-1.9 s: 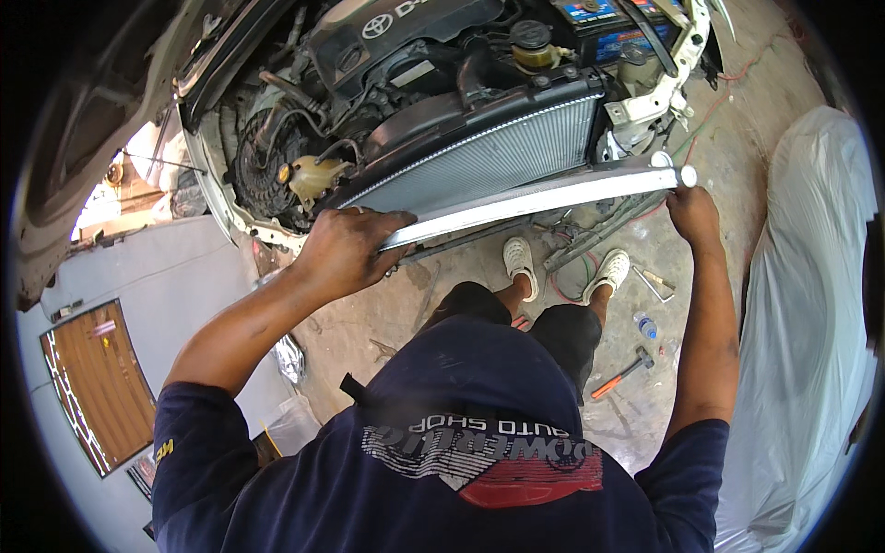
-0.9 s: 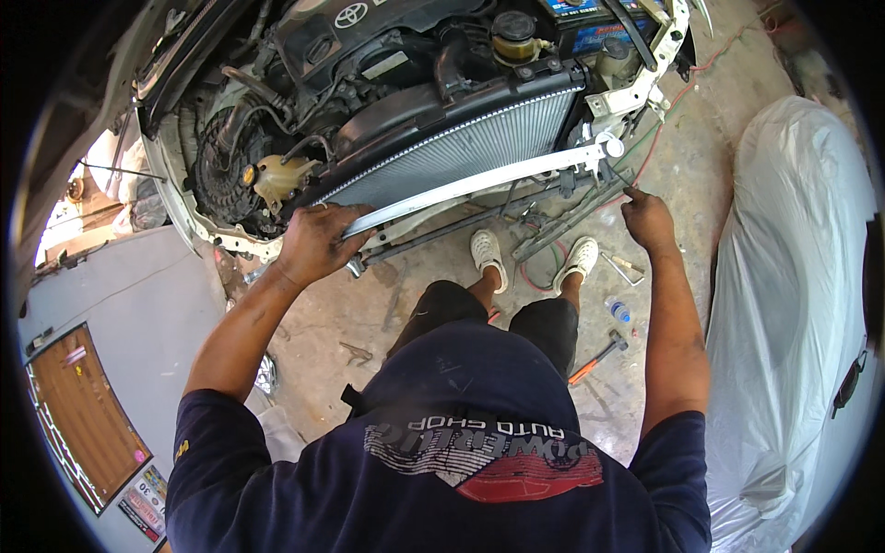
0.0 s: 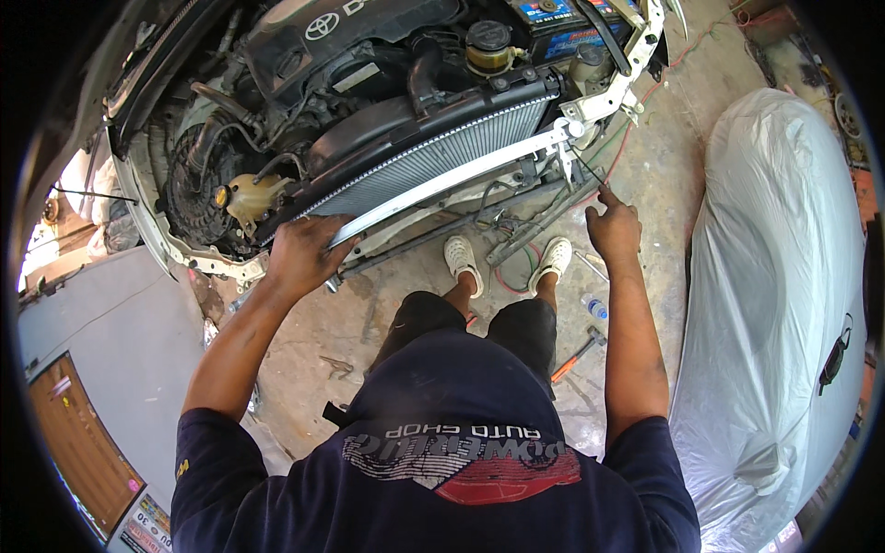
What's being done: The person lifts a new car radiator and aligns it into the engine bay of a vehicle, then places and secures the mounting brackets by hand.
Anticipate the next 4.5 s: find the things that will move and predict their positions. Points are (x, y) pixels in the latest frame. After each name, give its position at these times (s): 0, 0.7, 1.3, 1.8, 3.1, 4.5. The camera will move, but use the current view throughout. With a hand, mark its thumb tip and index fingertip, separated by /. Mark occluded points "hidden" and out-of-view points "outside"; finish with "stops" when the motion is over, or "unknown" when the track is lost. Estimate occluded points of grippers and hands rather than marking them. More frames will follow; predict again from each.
silver aluminium radiator (condenser): (449, 180) (456, 180) (442, 178) (440, 170) (462, 175) (427, 185)
left hand: (353, 241)/(348, 220) (384, 223)/(377, 205) (386, 211)/(379, 196) (387, 201)/(377, 191) (382, 200)/(361, 194) (463, 191)/(452, 163)
right hand: (590, 209)/(601, 188) (610, 198)/(617, 182) (608, 201)/(615, 186) (601, 206)/(608, 190) (589, 214)/(588, 198) (633, 47)/(641, 36)

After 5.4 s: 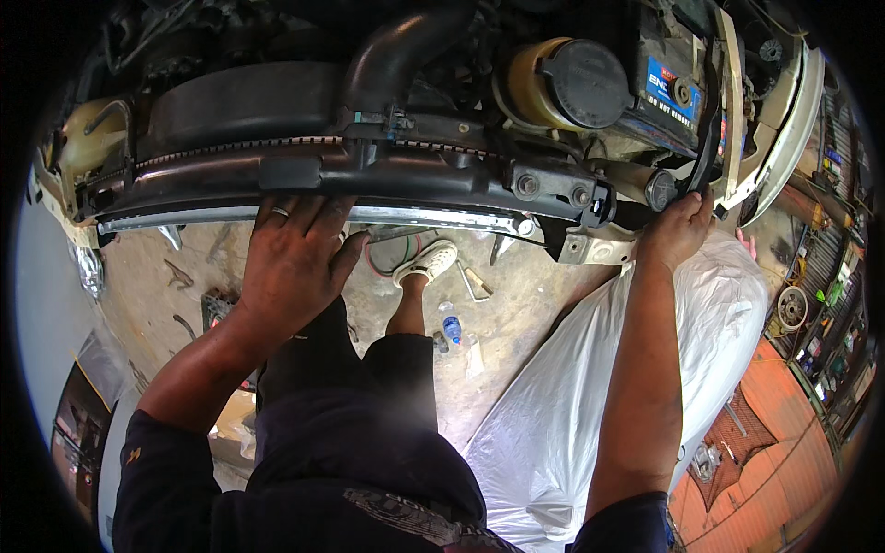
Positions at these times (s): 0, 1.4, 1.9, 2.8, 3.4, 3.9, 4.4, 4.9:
silver aluminium radiator (condenser): (346, 214) (265, 223) (262, 210) (267, 210) (290, 213) (293, 211) (289, 210) (299, 211)
left hand: (353, 240)/(348, 196) (360, 263)/(359, 212) (360, 253)/(359, 202) (357, 250)/(361, 201) (350, 249)/(354, 202) (348, 245)/(353, 202) (353, 241)/(356, 203) (349, 236)/(354, 199)

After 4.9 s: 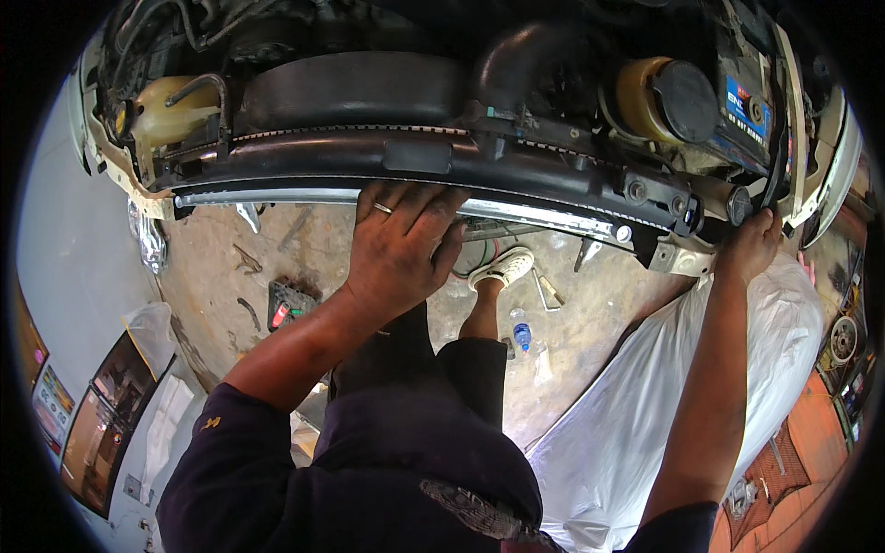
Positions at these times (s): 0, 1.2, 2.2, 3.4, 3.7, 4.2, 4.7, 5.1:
silver aluminium radiator (condenser): (408, 200) (466, 182) (461, 188) (467, 185) (463, 187) (460, 198) (469, 198) (456, 185)
left hand: (456, 229)/(466, 193) (422, 201)/(403, 156) (418, 219)/(424, 162) (418, 217)/(429, 157) (418, 220)/(427, 160) (432, 217)/(430, 180) (448, 217)/(449, 183) (447, 216)/(435, 166)
right hand: (769, 211)/(770, 205) (719, 168)/(735, 168) (764, 202)/(771, 200) (766, 203)/(766, 198) (764, 202)/(763, 201) (764, 205)/(768, 204) (760, 201)/(763, 202) (757, 198)/(763, 199)

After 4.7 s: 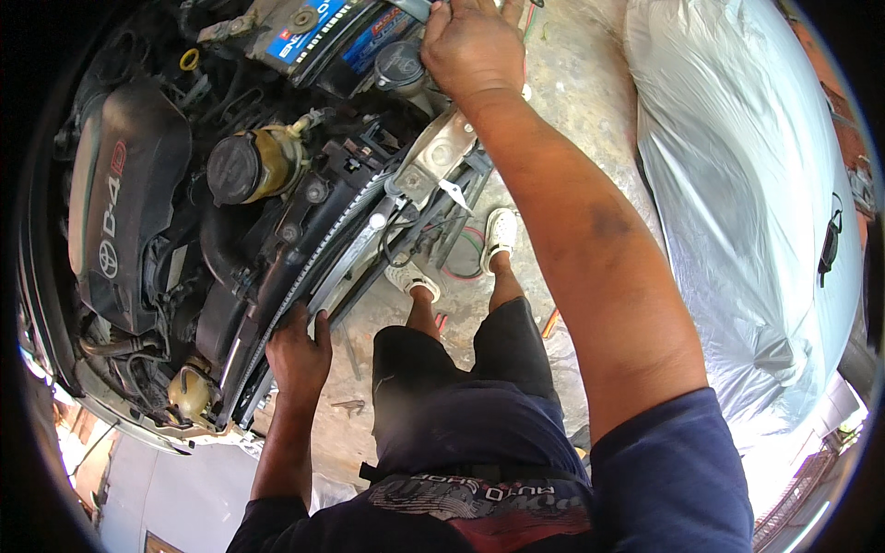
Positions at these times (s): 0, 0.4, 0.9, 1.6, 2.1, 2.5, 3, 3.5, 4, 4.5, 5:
silver aluminium radiator (condenser): (321, 290) (315, 288) (315, 289) (314, 292) (316, 291) (312, 296) (310, 325) (311, 326) (306, 326) stops
left hand: (321, 313)/(304, 297) (327, 309)/(296, 293) (325, 299)/(293, 282) (325, 299)/(298, 283) (322, 300)/(297, 289) (334, 293)/(298, 266) (348, 306)/(325, 290) (345, 306)/(323, 282) (346, 290)/(313, 272) (343, 284)/(308, 264) (348, 284)/(302, 263)
right hand: (441, 6)/outside (437, 11)/outside (439, 6)/outside (443, 5)/outside (445, 7)/outside (447, 4)/outside (465, 0)/outside outside outside outside outside

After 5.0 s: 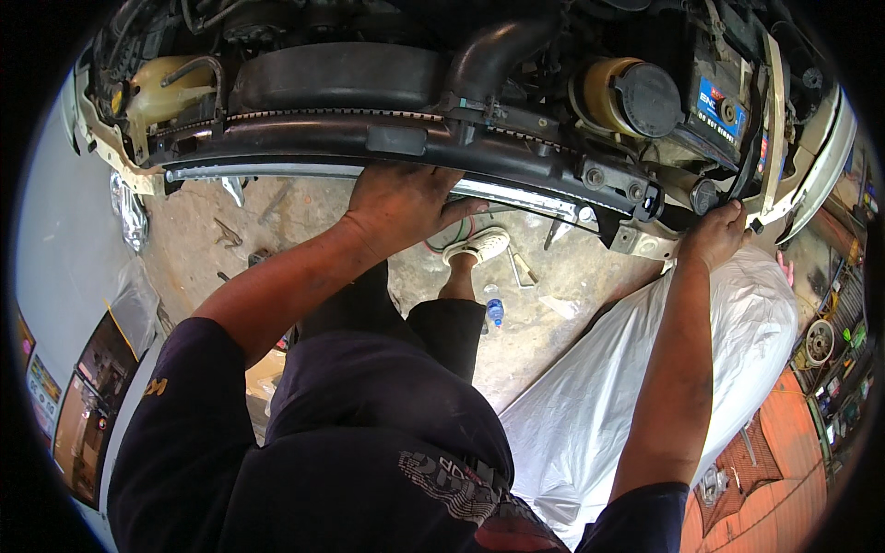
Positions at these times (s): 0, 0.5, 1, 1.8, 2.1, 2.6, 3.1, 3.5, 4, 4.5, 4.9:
silver aluminium radiator (condenser): (384, 176) (386, 177) (386, 177) (391, 181) (389, 180) (390, 181) (391, 181) (408, 177) (434, 159) (444, 161) (437, 156)
left hand: (476, 206)/(471, 145) (473, 206)/(467, 148) (474, 205)/(470, 152) (471, 206)/(462, 150) (467, 209)/(461, 154) (464, 210)/(463, 156) (464, 209)/(467, 154) (449, 202)/(441, 162) (433, 175)/(421, 139) (443, 175)/(433, 135) (437, 174)/(423, 130)

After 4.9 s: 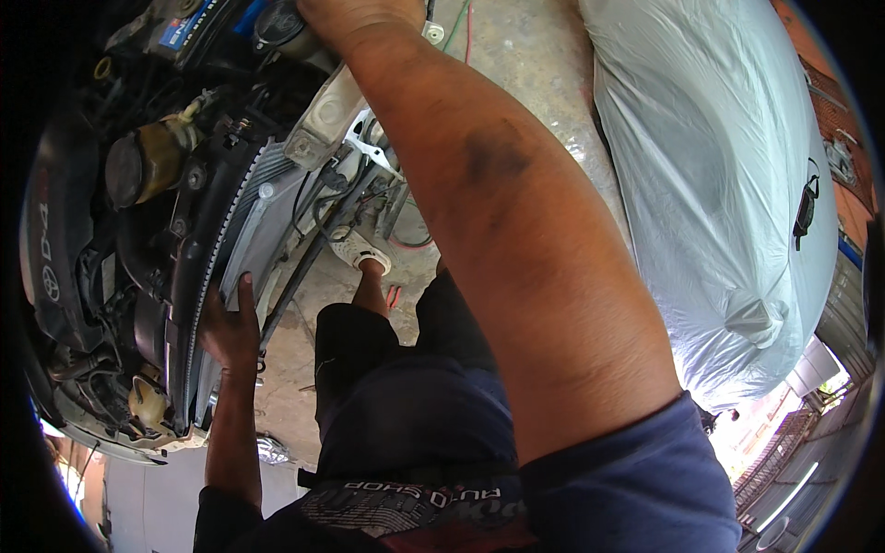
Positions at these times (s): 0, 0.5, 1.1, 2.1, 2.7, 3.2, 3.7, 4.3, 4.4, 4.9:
silver aluminium radiator (condenser): (235, 270) (244, 261) (246, 263) (244, 258) (246, 257) (247, 259) (276, 267) (275, 260) stops
left hand: (245, 278)/(213, 273) (248, 275)/(217, 274) (247, 276)/(219, 273) (248, 275)/(217, 276) (249, 274)/(218, 275) (253, 274)/(219, 272) (258, 319)/(225, 293) (168, 450)/(161, 463) (162, 461)/(168, 476) (181, 421)/(203, 426)

